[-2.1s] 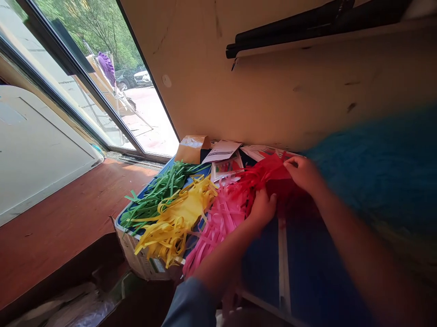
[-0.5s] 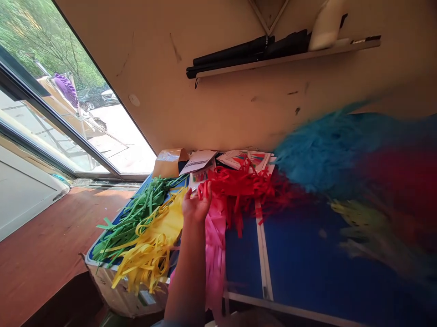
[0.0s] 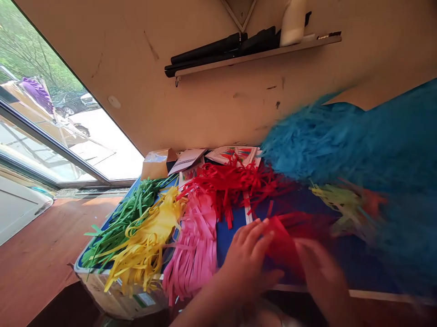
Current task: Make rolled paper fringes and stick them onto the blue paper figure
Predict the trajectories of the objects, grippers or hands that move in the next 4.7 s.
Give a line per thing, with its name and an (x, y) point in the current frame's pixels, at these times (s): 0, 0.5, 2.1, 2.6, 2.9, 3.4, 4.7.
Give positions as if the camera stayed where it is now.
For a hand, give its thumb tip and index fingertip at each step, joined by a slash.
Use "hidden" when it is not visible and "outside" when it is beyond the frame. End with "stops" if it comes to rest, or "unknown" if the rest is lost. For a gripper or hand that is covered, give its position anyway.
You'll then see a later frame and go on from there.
red fringed tissue paper sheet: (290, 241) (267, 232) (318, 216) (277, 237) (275, 242) (265, 242) (290, 251)
left hand: (282, 268)/(276, 233) (280, 280)/(281, 262) (293, 257)/(295, 261) (217, 231)/(223, 232) (255, 301)/(262, 290) (209, 205)/(216, 197) (267, 264)/(270, 250)
right hand: (297, 245)/(294, 244) (284, 248)/(269, 249) unknown

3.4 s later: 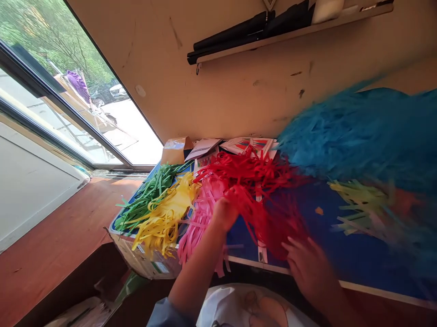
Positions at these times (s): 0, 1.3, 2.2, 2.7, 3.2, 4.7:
red fringed tissue paper sheet: (272, 227) (296, 239) (292, 243) (286, 242) (286, 241) (285, 233)
left hand: (220, 188)/(227, 182) (271, 249)/(276, 236) (285, 284)/(273, 259) (273, 254)/(272, 254) (280, 267)/(273, 247) (280, 239)/(269, 227)
right hand: (290, 259)/(284, 258) (364, 257)/(388, 232) (299, 264)/(291, 264) (303, 252)/(291, 241) (298, 244)/(293, 237) (294, 225)/(296, 229)

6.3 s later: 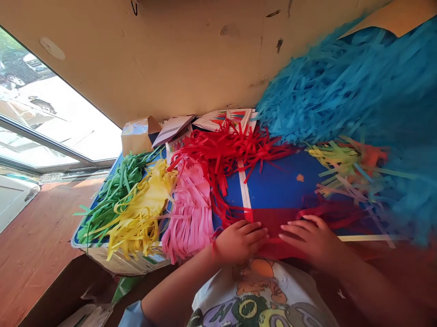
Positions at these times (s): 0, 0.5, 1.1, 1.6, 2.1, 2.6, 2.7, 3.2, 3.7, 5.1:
red fringed tissue paper sheet: (274, 230) (272, 228) (271, 222) (271, 218) (275, 217) (275, 220) (274, 220) (275, 219) (275, 219) (279, 219)
left hand: (258, 246)/(269, 239) (261, 248)/(266, 237) (257, 225)/(254, 229) (254, 216)/(248, 217) (269, 221)/(259, 207) (261, 214)/(257, 212) (257, 213)/(254, 213) (256, 214)/(255, 212) (256, 213)/(255, 212) (263, 213)/(269, 201)
right hand: (298, 241)/(279, 237) (296, 240)/(284, 237) (288, 222)/(283, 219) (288, 212)/(293, 219) (290, 211)/(287, 212) (292, 209)/(293, 212) (291, 208)/(293, 211) (291, 207)/(292, 209) (290, 204)/(293, 210) (295, 203)/(296, 203)

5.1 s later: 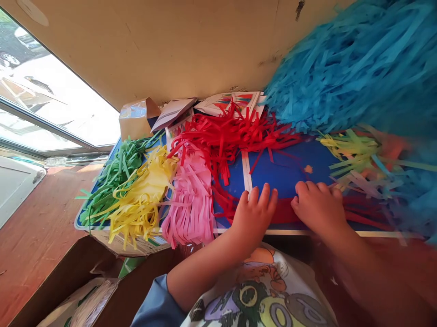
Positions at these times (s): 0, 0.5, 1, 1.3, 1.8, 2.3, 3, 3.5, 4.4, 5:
left hand: (266, 204)/(273, 192) (195, 189)/(197, 173) (317, 267)/(303, 224) (304, 247)/(283, 208) (272, 246)/(264, 210) (264, 238)/(263, 211) (266, 243)/(262, 209) (265, 240)/(262, 209) (268, 240)/(252, 205) (267, 218)/(268, 210)
right hand: (301, 196)/(301, 196) (301, 195)/(301, 195) (300, 195)/(300, 196) (298, 195)/(298, 194) (300, 195)/(299, 194) (250, 235)/(255, 201) (305, 226)/(323, 196) unknown

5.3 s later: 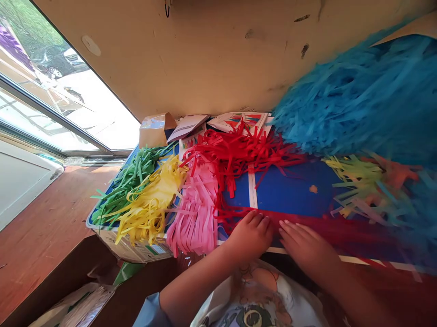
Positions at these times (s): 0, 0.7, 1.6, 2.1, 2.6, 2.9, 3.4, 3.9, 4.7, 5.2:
red fringed tissue paper sheet: (279, 227) (278, 242) (282, 241) (281, 238) (279, 237) (279, 237) (280, 235) stops
left hand: (272, 236)/(271, 227) (269, 254)/(273, 245) (268, 250)/(262, 248) (266, 234)/(260, 236) (266, 231)/(258, 232) (266, 230)/(258, 231) (264, 228)/(258, 229) (263, 225)/(256, 226) (301, 286)/(296, 241) (279, 273)/(270, 225)
right hand: (285, 240)/(278, 231) (297, 260)/(281, 250) (307, 254)/(296, 249) (299, 236)/(302, 244) (299, 232)/(302, 243) (298, 231)/(301, 241) (299, 230)/(302, 239) (301, 229)/(302, 233) (301, 230)/(301, 234) (302, 229)/(300, 230)

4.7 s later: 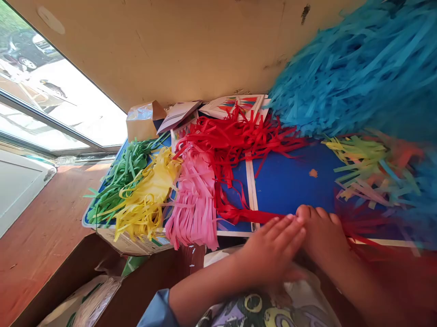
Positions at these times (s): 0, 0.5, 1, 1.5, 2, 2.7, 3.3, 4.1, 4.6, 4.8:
red fringed tissue paper sheet: (279, 219) (279, 220) (285, 219) (280, 218) (291, 218) (294, 217) (294, 218) (279, 229) stops
left hand: (300, 270)/(295, 227) (279, 258)/(269, 213) (265, 237)/(265, 213) (277, 254)/(264, 212) (274, 252)/(264, 212) (272, 248)/(263, 211) (263, 239)/(263, 212) (265, 246)/(263, 225) (271, 241)/(272, 237) (266, 237)/(262, 236)
right hand: (299, 215)/(300, 219) (300, 214)/(298, 215) (254, 254)/(256, 218) (282, 243)/(294, 210) (353, 239)/(385, 212) (400, 243)/outside (253, 252)/(261, 212) (288, 242)/(284, 231) (301, 241)/(288, 238) (300, 234)/(299, 237)

